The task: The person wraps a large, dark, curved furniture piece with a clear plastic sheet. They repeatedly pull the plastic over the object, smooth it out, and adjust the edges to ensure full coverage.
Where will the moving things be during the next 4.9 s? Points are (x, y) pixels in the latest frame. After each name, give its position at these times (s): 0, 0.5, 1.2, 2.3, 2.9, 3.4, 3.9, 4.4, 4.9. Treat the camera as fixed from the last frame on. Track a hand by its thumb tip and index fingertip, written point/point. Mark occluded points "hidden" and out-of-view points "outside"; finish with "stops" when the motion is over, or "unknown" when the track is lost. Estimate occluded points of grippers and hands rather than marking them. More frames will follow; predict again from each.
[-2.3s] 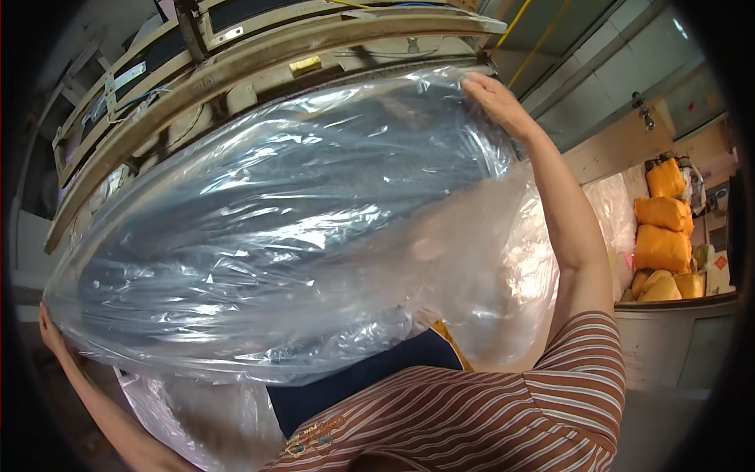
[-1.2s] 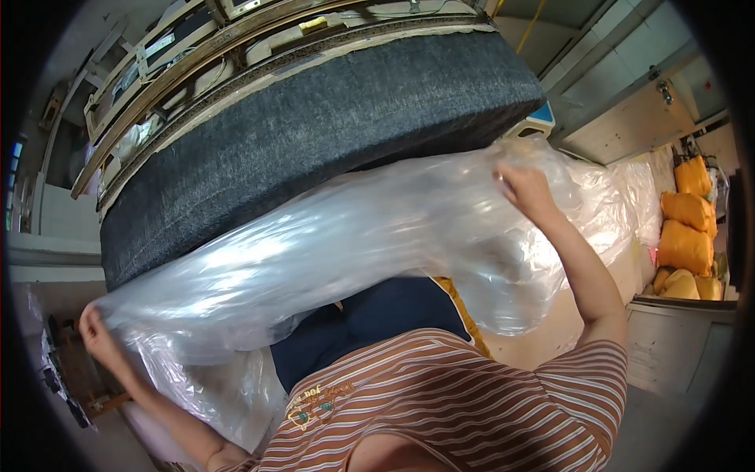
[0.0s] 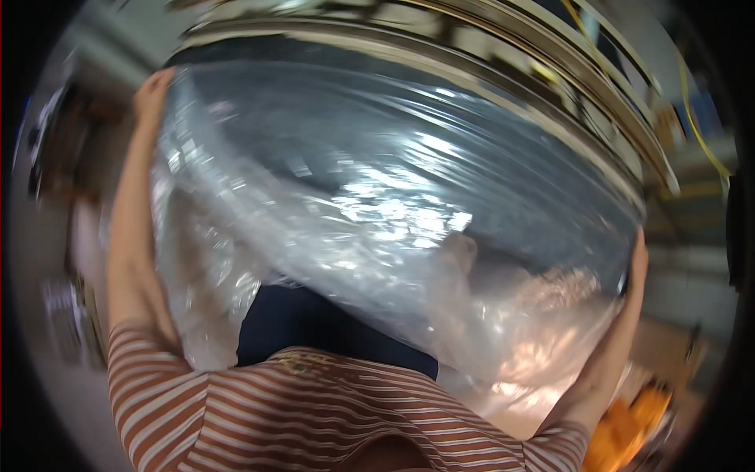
clear plastic sheet: (377, 218) (317, 188) (334, 208) (437, 226) (412, 237) (413, 244) (397, 191) (420, 171) (420, 170)
left hand: (181, 69)/(180, 69) (182, 67)/(181, 68) (192, 63)/(193, 62) (169, 84)/(170, 83) (108, 125)/(110, 118) (85, 198)/(87, 193) (102, 102)/(107, 92) (211, 27)/(211, 29) (184, 41)/(193, 40)
right hand: (646, 235)/(643, 236) (278, 129)/(281, 115) (615, 305)/(630, 315) (613, 266)/(615, 264) (545, 224)/(560, 207) (571, 180)/(579, 184) (660, 165)/(653, 165) (624, 160)/(626, 166) (643, 171)/(640, 179)

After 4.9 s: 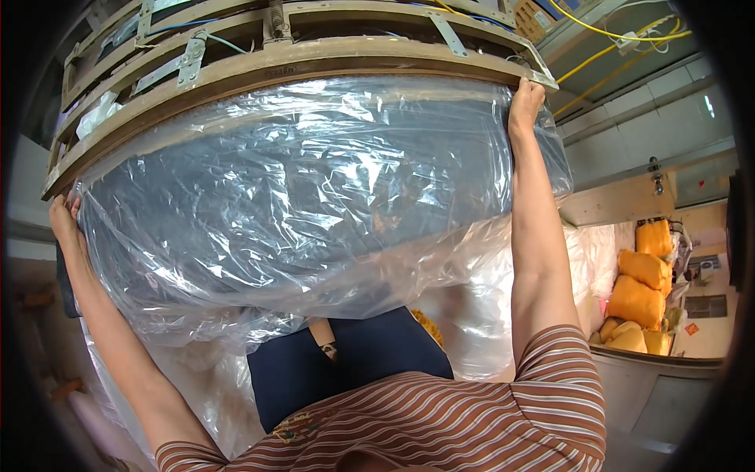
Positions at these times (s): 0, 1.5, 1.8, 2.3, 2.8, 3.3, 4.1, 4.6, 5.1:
clear plastic sheet: (319, 201) (455, 286) (466, 274) (445, 214) (389, 223) (301, 243) (211, 277) (347, 344) (414, 263)
left hand: (61, 193)/(67, 187) (460, 226)/(472, 206) (481, 218)/(486, 206) (216, 121)/(226, 102) (49, 276)/(46, 277) (52, 233)/(53, 230) (62, 212)/(62, 213) (60, 208)/(60, 206) (65, 221)/(63, 222)
right hand: (523, 77)/(523, 85) (485, 238)/(483, 211) (492, 244)/(479, 211) (536, 154)/(543, 142) (557, 127)/(561, 129) (560, 131)/(550, 127) (91, 324)/(107, 330) (624, 295)/(632, 283) (650, 162)/(657, 160)

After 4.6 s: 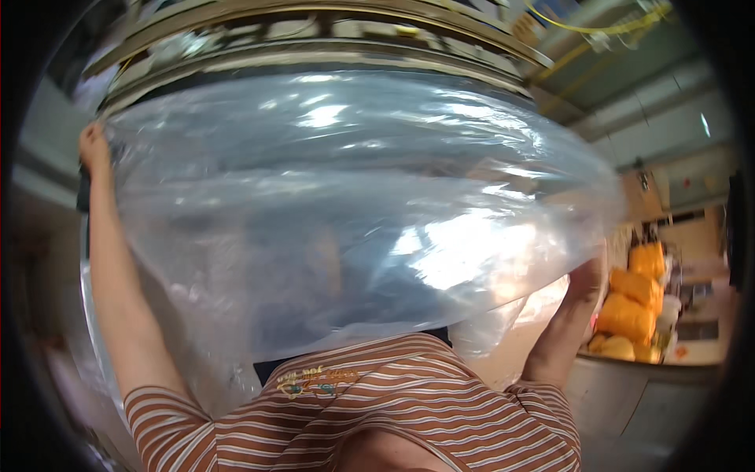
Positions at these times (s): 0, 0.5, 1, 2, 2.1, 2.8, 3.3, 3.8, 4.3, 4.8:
clear plastic sheet: (354, 212) (413, 180) (395, 176) (376, 186) (376, 186) (369, 188) (375, 189) (340, 155) (297, 176) (319, 163)
left hand: (96, 123)/(95, 124) (94, 141)/(91, 143) (66, 183)/(63, 183) (68, 179)/(63, 180) (67, 180)/(62, 181) (43, 203)/(43, 203) (39, 279)/(38, 274) (27, 240)/(31, 227) (106, 108)/(107, 108) (112, 100)/(110, 106)
right hand: (606, 237)/(612, 224) (613, 117)/(621, 117) (558, 118)/(575, 119) (526, 101)/(525, 106) (523, 99)/(522, 104) (497, 105)/(502, 103) (491, 101)/(493, 101) (537, 55)/(533, 51) (525, 86)/(527, 86) (537, 87)/(543, 93)

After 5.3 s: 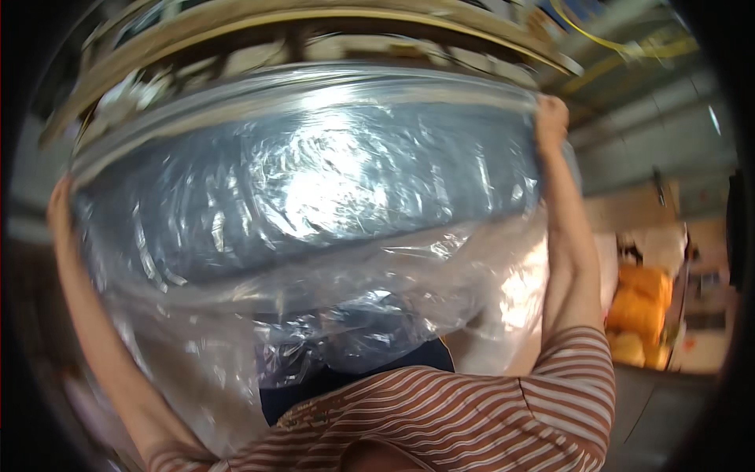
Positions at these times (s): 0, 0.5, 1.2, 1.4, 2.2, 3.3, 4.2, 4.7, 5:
clear plastic sheet: (324, 218) (395, 242) (389, 251) (369, 266) (343, 273) (328, 216) (332, 202) (334, 229) (348, 238)
left hand: (65, 182)/(67, 175) (131, 147)/(134, 133) (119, 252)/(119, 255) (101, 297)/(102, 299) (119, 324)/(119, 319) (111, 152)/(114, 149) (118, 140)/(115, 144) (94, 237)/(103, 248) (99, 267)/(107, 277)
right hand: (545, 99)/(547, 99) (525, 193)/(536, 169) (493, 210)/(504, 174) (486, 198)/(498, 162) (469, 175)/(471, 146) (501, 93)/(502, 94) (505, 81)/(506, 92) (462, 131)/(476, 124) (488, 145)/(490, 141)

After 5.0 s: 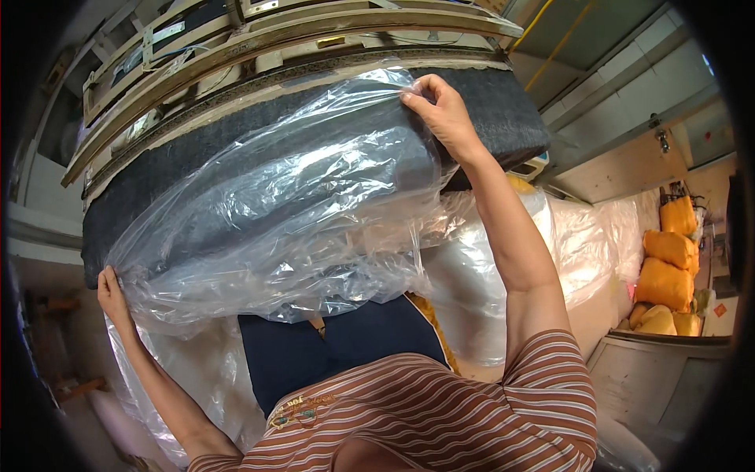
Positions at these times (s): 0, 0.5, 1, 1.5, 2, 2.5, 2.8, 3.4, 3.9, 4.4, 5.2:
clear plastic sheet: (295, 206) (297, 205) (281, 201) (279, 187) (276, 189) (278, 204) (273, 224) (217, 286) (208, 300) (196, 271) (331, 195)
left hand: (107, 267)/(115, 277) (104, 259)/(112, 267) (102, 213)/(105, 211) (113, 159)/(113, 162) (107, 168)/(107, 175) (93, 236)/(93, 233) (339, 297)/(333, 260) (135, 342)/(136, 323) (205, 298)/(158, 243) (29, 252)/(30, 232) (81, 262)/(79, 263)
right hand: (405, 97)/(411, 95) (404, 69)/(405, 67) (418, 53)/(421, 54) (416, 49)/(429, 49) (434, 43)/(447, 50) (396, 79)/(398, 78) (417, 90)/(419, 86) (401, 110)/(395, 108) (273, 257)/(266, 253) (424, 243)/(426, 236) (498, 103)/(511, 83)

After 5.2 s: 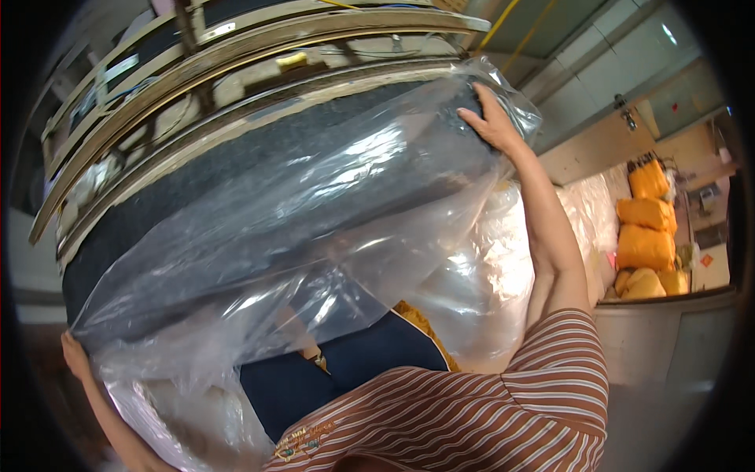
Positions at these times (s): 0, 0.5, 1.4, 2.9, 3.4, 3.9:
clear plastic sheet: (307, 230) (302, 222) (272, 232) (275, 239) (170, 290) (141, 322)
left hand: (67, 330)/(65, 330) (55, 318)/(49, 318) (96, 282)/(82, 277) (94, 281)/(82, 275) (98, 279)/(84, 277) (98, 286)/(82, 285)
right hand: (463, 110)/(474, 87) (471, 89)/(485, 74) (306, 64)/(312, 56) (421, 54)/(425, 49) (146, 152)/(145, 142) (62, 242)/(58, 238)

